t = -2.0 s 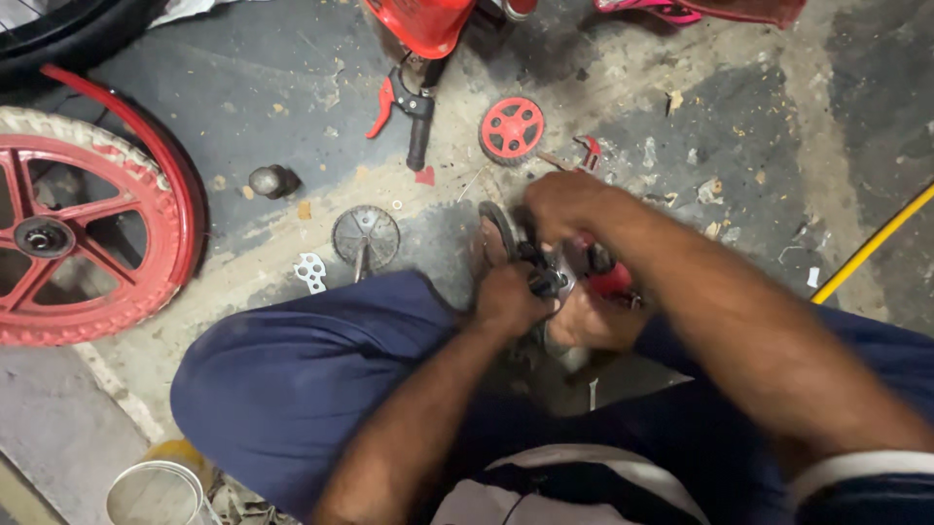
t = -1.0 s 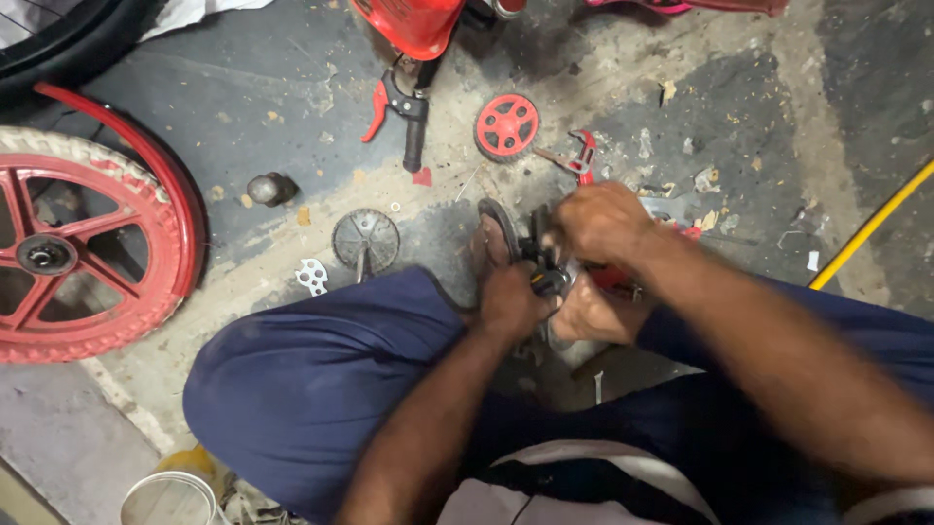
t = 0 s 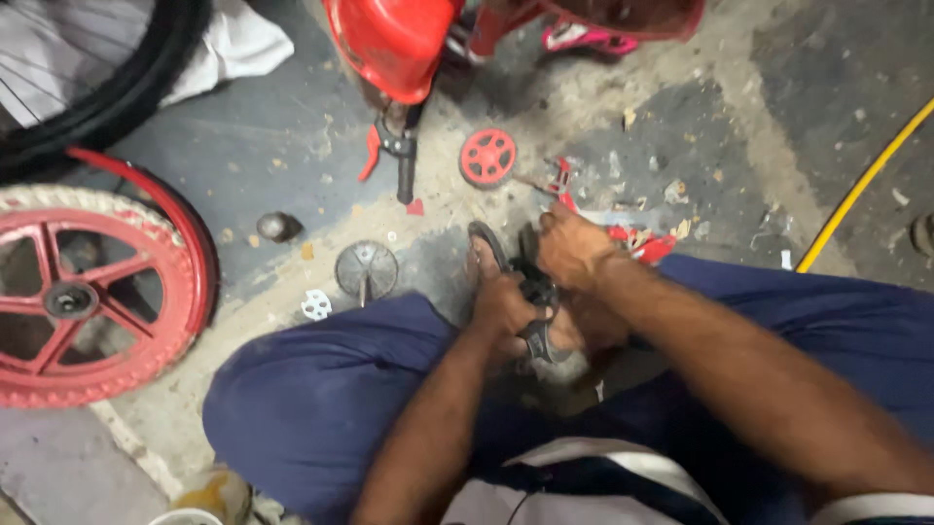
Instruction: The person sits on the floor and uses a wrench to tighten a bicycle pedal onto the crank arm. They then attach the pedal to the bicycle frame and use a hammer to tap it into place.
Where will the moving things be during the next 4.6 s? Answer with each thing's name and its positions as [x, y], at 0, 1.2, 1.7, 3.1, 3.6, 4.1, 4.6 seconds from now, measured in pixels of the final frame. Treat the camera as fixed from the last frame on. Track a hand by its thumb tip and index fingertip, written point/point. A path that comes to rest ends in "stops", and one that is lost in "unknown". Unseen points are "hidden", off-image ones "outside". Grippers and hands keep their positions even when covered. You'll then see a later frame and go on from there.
black crank arm with chainring: [536, 286] [582, 199] [571, 270] [521, 274] [506, 263] [515, 267] [522, 279]
black pedal with orange reflector: [530, 245] [566, 297] [598, 304] [599, 224] [580, 200] [591, 203] [587, 226]
small silver wrench: hidden hidden [632, 298] [662, 217] [612, 247] [618, 253] [614, 270]
left hand: [553, 315]/[545, 295] [592, 301]/[585, 237] [599, 293]/[585, 242] [502, 223]/[500, 260] [497, 212]/[480, 251] [518, 224]/[479, 249] [534, 244]/[479, 254]
right hand: [558, 269]/[565, 258] [653, 309]/[628, 300] [598, 319]/[589, 290] [649, 232]/[652, 225] [631, 272]/[616, 242] [632, 265]/[620, 238] [626, 285]/[623, 258]

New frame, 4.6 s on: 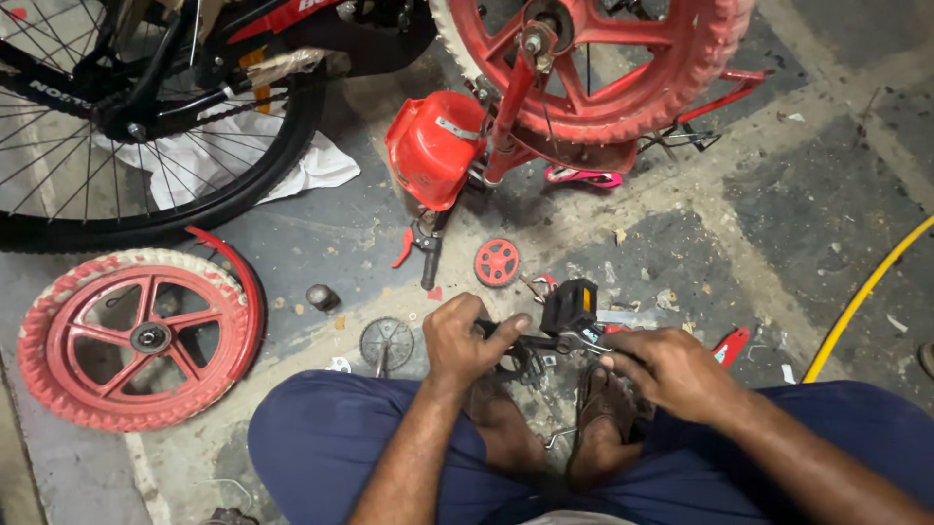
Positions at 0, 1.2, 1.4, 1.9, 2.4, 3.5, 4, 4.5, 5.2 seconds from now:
black crank arm with chainring: [514, 347] [511, 351] [511, 350] [508, 357] [520, 364] [513, 374] [544, 386] stops
black pedal with orange reflector: [569, 306] [566, 298] [565, 293] [565, 305] [585, 301] [512, 309] [512, 309] [507, 314] [567, 316]
small silver wrench: [595, 349] [583, 349] [581, 343] [573, 350] [569, 337] hidden [640, 307] [654, 319] hidden
left hand: [524, 316]/[480, 324] [513, 316]/[468, 330] [516, 314]/[469, 332] [500, 304]/[464, 327] [494, 304]/[507, 329] [493, 325]/[506, 348] [528, 318]/[531, 344] [509, 328]/[480, 312] [531, 311]/[533, 286]
right hand: [606, 362]/[604, 339] [596, 370]/[590, 349] [587, 361]/[591, 348] [574, 366]/[573, 365] [564, 356]/[558, 355] [584, 349]/[583, 325] [623, 322]/[618, 325] [629, 328]/[624, 327] [550, 346]/[545, 329]

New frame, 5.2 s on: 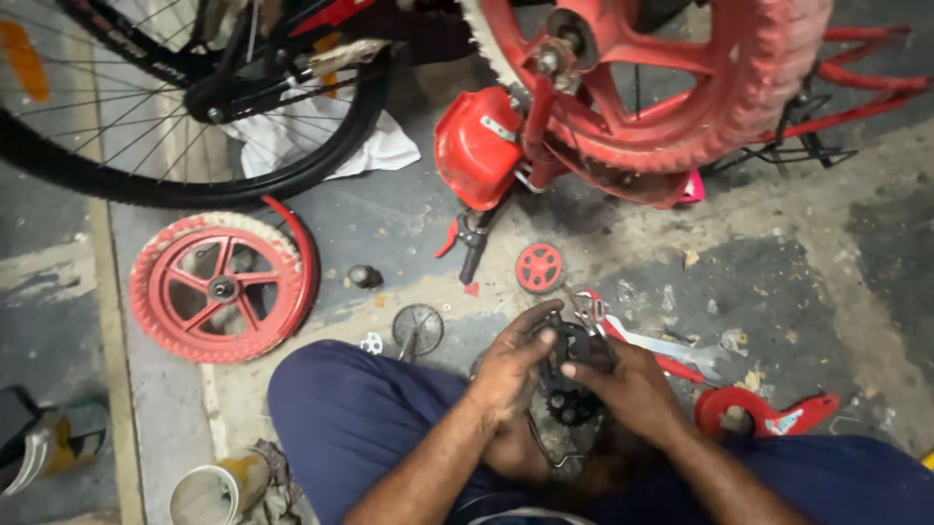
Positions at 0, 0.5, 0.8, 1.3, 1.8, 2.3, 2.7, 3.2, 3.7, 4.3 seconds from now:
black pedal with orange reflector: [578, 350] [553, 356] [554, 356] [548, 355] [549, 357] [544, 362] [548, 362] [549, 363] [550, 364] [238, 379]
left hand: [551, 332]/[562, 304] [527, 328]/[542, 311] [528, 331]/[538, 311] [521, 331]/[536, 313] [524, 331]/[531, 314] [518, 328]/[537, 312] [517, 330]/[536, 315] [521, 331]/[540, 322] [516, 333]/[540, 322] [232, 364]/[218, 348]
right hand: [566, 371]/[569, 351] [548, 376]/[576, 361] [548, 373]/[567, 356] [551, 371]/[564, 358] [553, 372]/[564, 357] [556, 368]/[555, 355] [561, 358]/[555, 358] [553, 373]/[563, 360] [558, 369]/[561, 358] [616, 328]/[611, 336]

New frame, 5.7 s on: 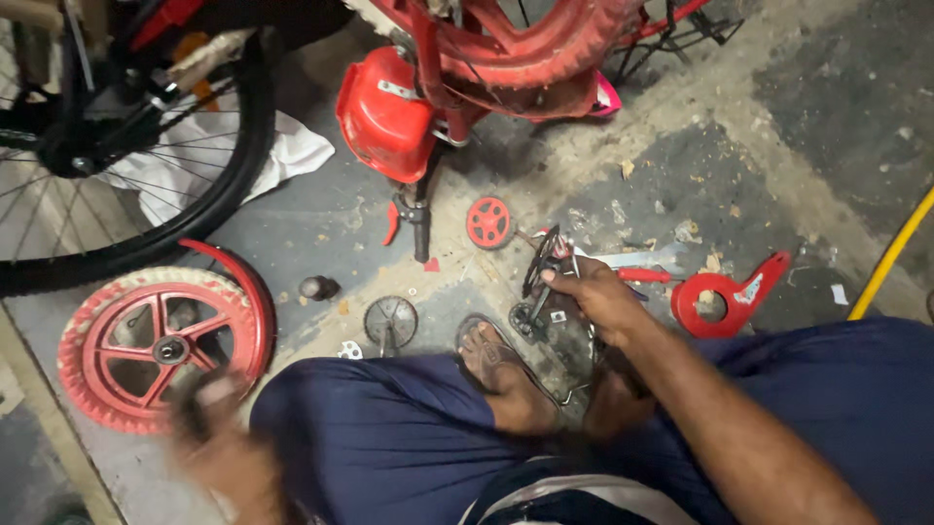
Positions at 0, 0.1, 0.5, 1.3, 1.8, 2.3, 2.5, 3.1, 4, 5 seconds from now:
black crank arm with chainring: [541, 264] [541, 261] [548, 272] [546, 311] [468, 334] [451, 339] [443, 336] [431, 402] [453, 378] [462, 368]
worn gray-black pedal: [525, 322] [525, 322] [525, 322] [525, 322] [525, 322] [521, 314] [520, 311] [483, 343] [504, 344] [520, 325]
small silver wrench: [578, 277] [584, 286] [579, 319] [576, 364] hidden hidden hidden hidden hidden hidden
left hand: [242, 392]/[245, 377] [391, 355]/[382, 327] [511, 333]/[509, 301] [527, 331]/[527, 305] [474, 306]/[471, 282] [460, 315]/[459, 296] [450, 332]/[447, 310] [441, 371]/[437, 343] [459, 376]/[457, 338] [481, 374]/[462, 325]
right hand: [548, 278]/[543, 275] [547, 273]/[544, 273] [556, 275]/[544, 283] [556, 311]/[540, 325] [566, 322]/[567, 309] [536, 340]/[532, 322] [517, 323]/[524, 301] [489, 360]/[484, 320] [512, 345]/[502, 320] [530, 319]/[510, 299]

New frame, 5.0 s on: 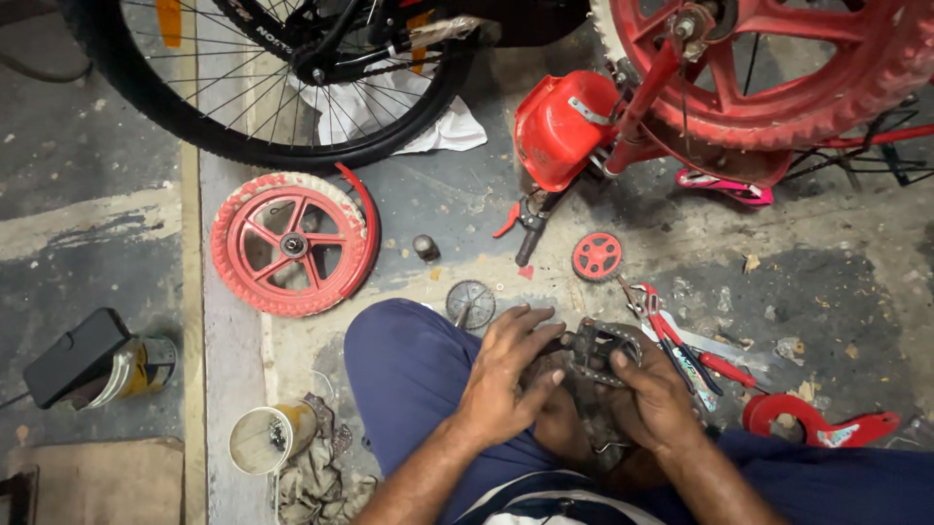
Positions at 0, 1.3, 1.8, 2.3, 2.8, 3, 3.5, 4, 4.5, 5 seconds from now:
black crank arm with chainring: [547, 362] [547, 357] [539, 351] [532, 347] [534, 364] [539, 372] [546, 366] [641, 305] [671, 332] [599, 383]
worn gray-black pedal: [604, 353] [597, 363] [592, 366] [591, 361] [595, 355] [592, 356] [588, 331] [638, 311] [669, 299] [601, 296]
left hand: [555, 378]/[558, 327] [545, 381]/[553, 328] [551, 372]/[558, 339] [553, 372]/[559, 344] [546, 354]/[543, 336] [544, 352]/[543, 337] [552, 340]/[544, 323] [619, 325]/[596, 289] [392, 379]/[371, 369] [371, 326]/[362, 315]
right hand: [614, 353]/[597, 329] [587, 381]/[600, 350] [596, 376]/[586, 348] [584, 380]/[589, 336] [592, 389]/[601, 329] [592, 410]/[602, 329] [661, 350]/[641, 310] [647, 332]/[649, 321] [662, 340]/[673, 342] [596, 366]/[595, 349]

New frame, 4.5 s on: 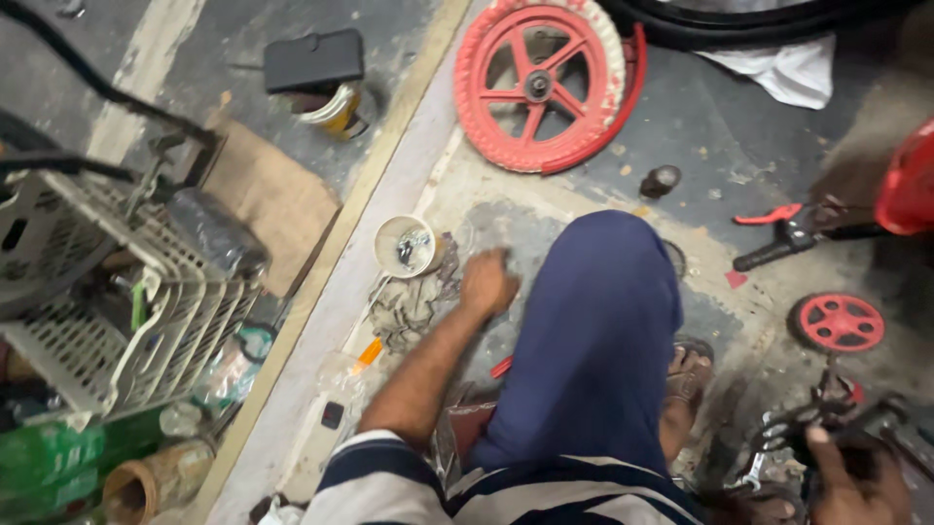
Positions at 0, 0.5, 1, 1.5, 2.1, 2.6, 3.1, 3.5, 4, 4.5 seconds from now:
black crank arm with chainring: [832, 445] [762, 443] [802, 429] [827, 428] [795, 412] [762, 412] [787, 388] [769, 378] [692, 341] [691, 335]
worn gray-black pedal: [897, 430] [831, 376] [832, 404] [835, 439] [756, 424] [719, 445] stops
left hand: [517, 273]/[505, 250] [577, 226]/[570, 207] [766, 384]/[769, 351] [755, 394]/[791, 368] [760, 368]/[767, 337] [758, 352]/[767, 342] [760, 330]/[768, 302] [495, 171]/[491, 153] [481, 266]/[487, 252] [540, 274]/[547, 269]
right hand: [814, 444]/[822, 453] [743, 420]/[748, 403] [726, 413]/[745, 391] [804, 420]/[811, 409] [738, 420]/[759, 427] [755, 403]/[742, 383] [781, 396]/[782, 385] [765, 372]/[772, 373] [661, 353]/[664, 367] [694, 396]/[695, 397]

